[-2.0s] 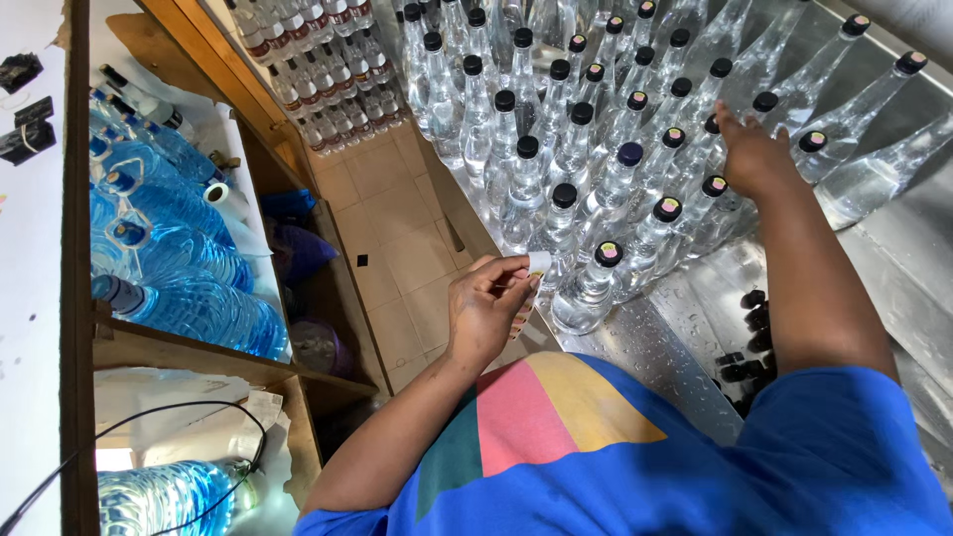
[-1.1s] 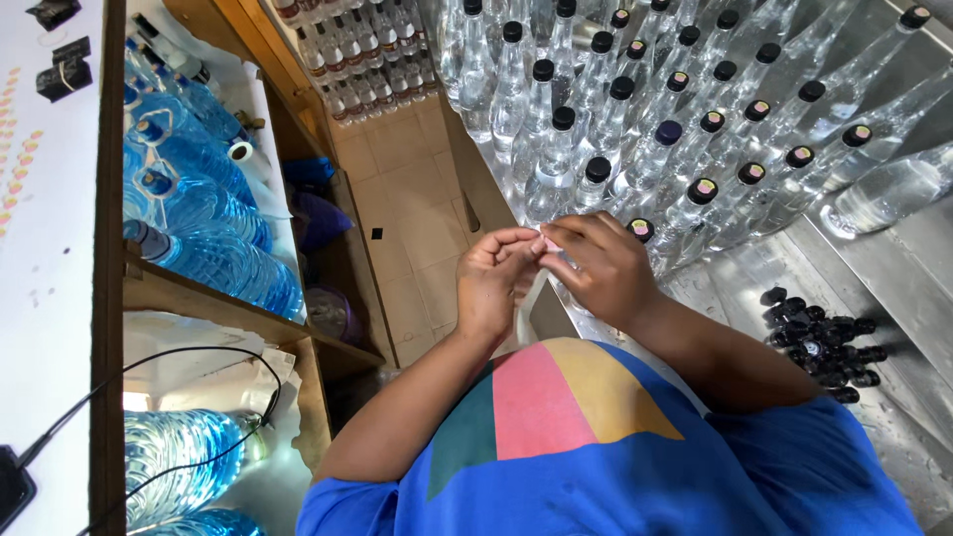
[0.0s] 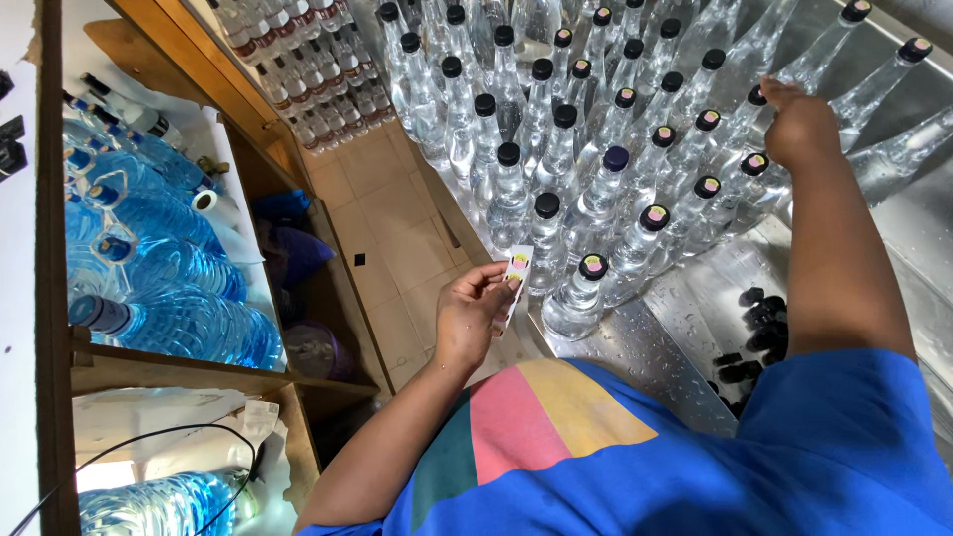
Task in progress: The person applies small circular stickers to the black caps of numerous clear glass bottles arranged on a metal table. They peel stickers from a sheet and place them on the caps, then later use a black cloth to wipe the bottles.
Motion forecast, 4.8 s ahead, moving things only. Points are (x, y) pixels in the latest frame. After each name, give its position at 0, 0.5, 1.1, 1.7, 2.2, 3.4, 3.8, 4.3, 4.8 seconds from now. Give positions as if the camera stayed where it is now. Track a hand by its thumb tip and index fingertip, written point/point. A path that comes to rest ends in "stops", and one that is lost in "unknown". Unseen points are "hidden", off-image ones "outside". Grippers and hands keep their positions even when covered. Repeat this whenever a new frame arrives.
white strip of round stickers: (515, 278) (514, 288) (507, 308) (528, 296) (501, 291) (502, 286) (514, 283) (502, 260) (511, 237)
left hand: (512, 280)/(513, 268) (520, 296)/(512, 259) (515, 308)/(504, 283) (510, 308)/(524, 296) (499, 275)/(505, 268) (511, 301)/(497, 269) (511, 299)/(506, 282) (501, 256)/(508, 253) (525, 258)/(518, 238)
right hand: (788, 139)/(762, 79) (788, 138)/(761, 85) (509, 300)/(505, 285) (539, 280)/(531, 274) (690, 92)/(678, 72) (496, 311)/(492, 275) (525, 269)/(515, 266) (741, 74)/(723, 49) (748, 96)/(714, 47)

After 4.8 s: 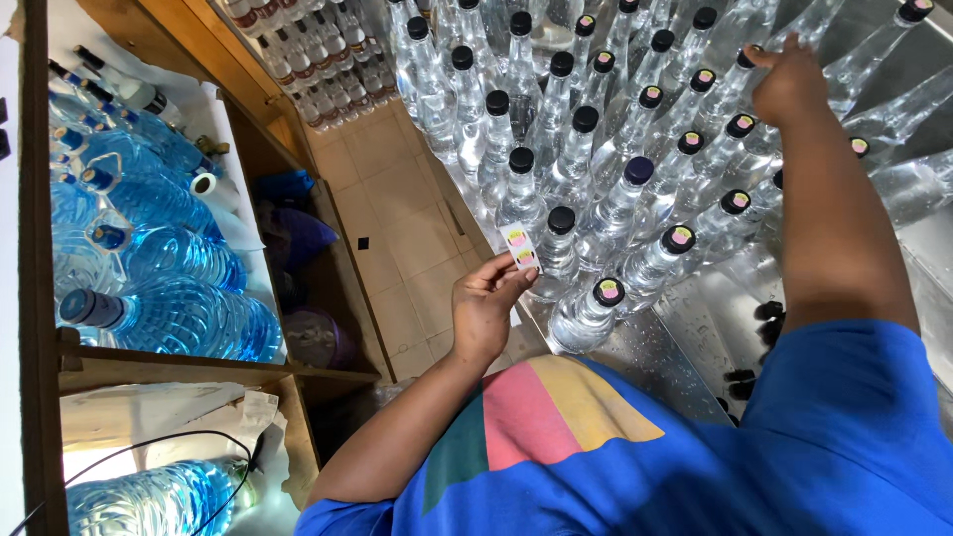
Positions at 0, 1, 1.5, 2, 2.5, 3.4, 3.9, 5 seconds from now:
white strip of round stickers: (520, 250) (508, 276) (495, 231) (477, 216) (481, 223) (487, 205) (483, 220) (517, 245)
left hand: (533, 274)/(527, 251) (502, 301)/(498, 275) (498, 248)/(493, 227) (481, 236)/(477, 219) (490, 234)/(480, 222) (488, 221)/(486, 222) (485, 232)/(484, 231) (517, 258)/(510, 245)
right hand: (779, 101)/(746, 46) (558, 175)/(550, 173) (688, 49)/(667, 25) (684, 60)/(682, 30) (479, 227)/(468, 211) (717, 30)/(704, 3) (723, 56)/(716, 16) (543, 247)/(538, 242)

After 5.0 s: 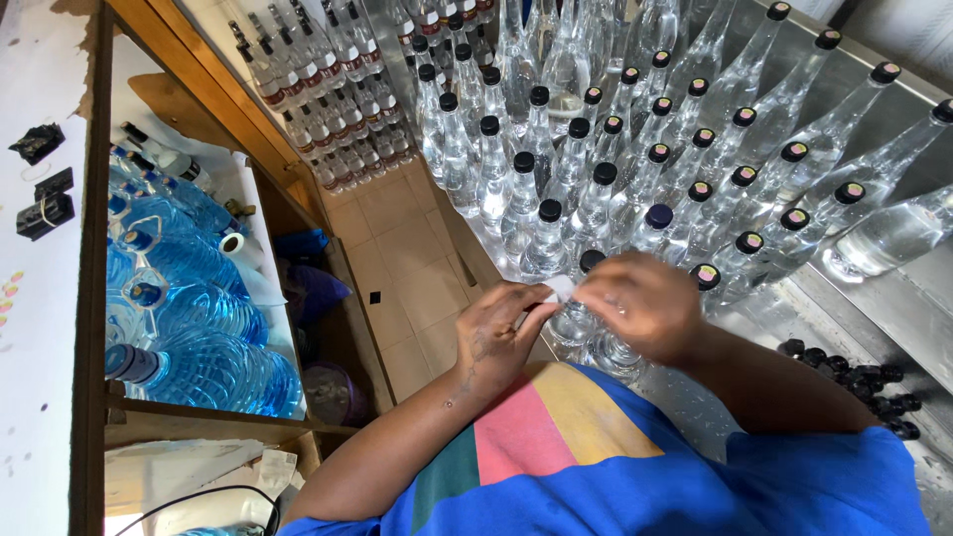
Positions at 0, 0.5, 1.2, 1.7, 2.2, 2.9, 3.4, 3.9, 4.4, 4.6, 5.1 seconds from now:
white strip of round stickers: (558, 289) (538, 297) (538, 305) (399, 369) outside outside (284, 380) (291, 284) (442, 345) (320, 369) hidden
left hand: (559, 301)/(552, 289) (548, 300)/(537, 286) (546, 308)/(544, 299) (460, 441)/(368, 359) outside/(316, 531) outside/(238, 515) (217, 505)/(211, 505) (248, 345)/(199, 331) (165, 327)/(44, 343) (146, 333)/(18, 352) (111, 349)/outside
right hand: (583, 290)/(578, 285) (670, 211)/(668, 213) (653, 197)/(658, 207) (464, 418)/(445, 391) outside/(331, 528) outside outside (271, 277)/(275, 275) (430, 325)/(434, 336) (320, 344)/(355, 348) (47, 351)/(10, 341)

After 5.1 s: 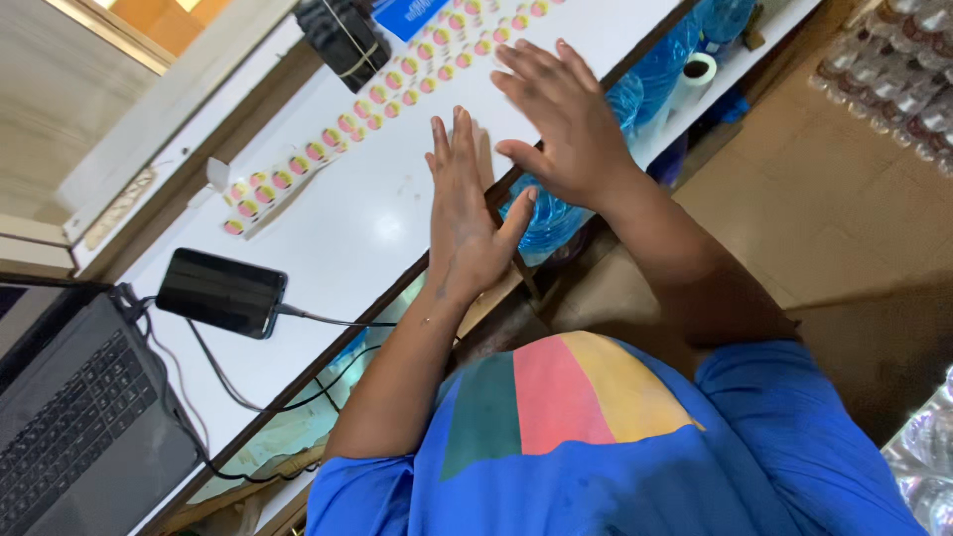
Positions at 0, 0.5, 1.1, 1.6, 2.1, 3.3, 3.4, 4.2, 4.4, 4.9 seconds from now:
long white strip of round stickers: (357, 122) (357, 122) (457, 107) (636, 127) (741, 221) outside outside outside outside outside
left hand: (532, 186)/(461, 112) (503, 177)/(445, 111) (501, 145)/(459, 100) (471, 129)/(410, 69) (785, 150)/(783, 115) outside outside outside outside outside
right hand: (505, 141)/(501, 75) (459, 108)/(476, 32) (549, 110)/(541, 91) (947, 38)/(934, 36) (767, 226)/(734, 222) outside outside outside outside outside

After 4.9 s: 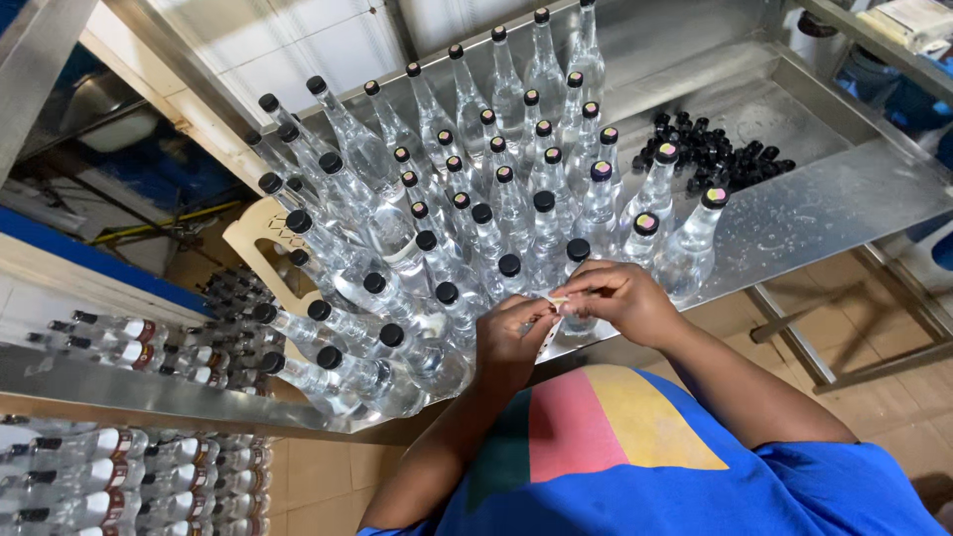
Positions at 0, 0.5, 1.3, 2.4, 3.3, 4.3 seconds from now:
long white strip of round stickers: (552, 320) (533, 310) (540, 291) (498, 298) (503, 293) (478, 310)
left hand: (556, 316)/(557, 306) (533, 326)/(527, 307) (544, 281)/(539, 269) (501, 290)/(498, 279) (497, 279)/(494, 275) (477, 301)/(470, 286)
right hand: (564, 301)/(562, 297) (570, 249)/(568, 240) (542, 286)/(539, 264) (542, 199)/(537, 190) (540, 219)/(536, 188) (514, 274)/(505, 262)

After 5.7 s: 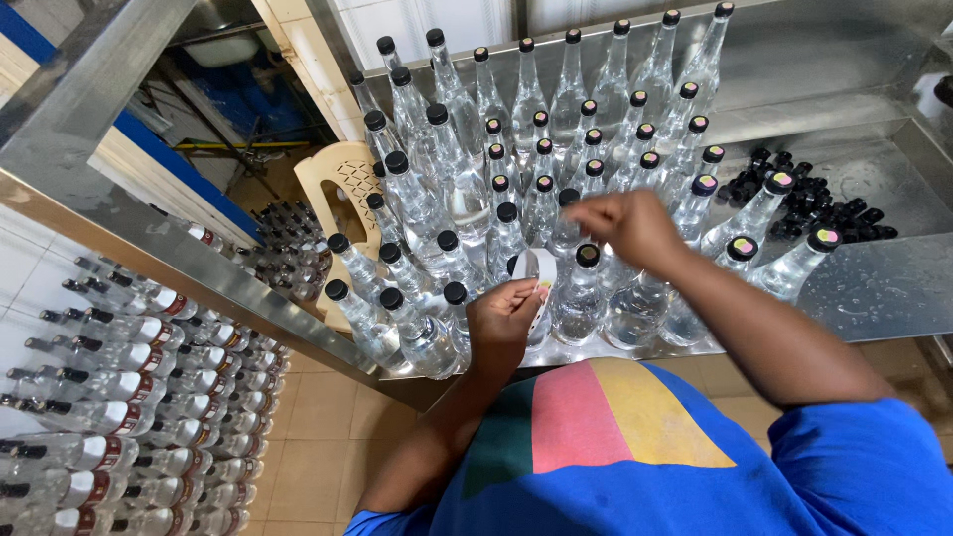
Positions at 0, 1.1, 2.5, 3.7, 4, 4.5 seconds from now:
long white strip of round stickers: (541, 286) (518, 303) (477, 322) (442, 343) (448, 340) (459, 363)
left hand: (543, 292)/(539, 279) (520, 286)/(517, 281) (478, 318)/(480, 309) (438, 338)/(435, 332) (445, 331)/(440, 324) (470, 340)/(462, 328)
right hand: (566, 221)/(567, 225) (527, 269)/(531, 245) (530, 282)/(527, 251) (454, 300)/(453, 295) (467, 304)/(461, 283) (461, 336)/(456, 328)

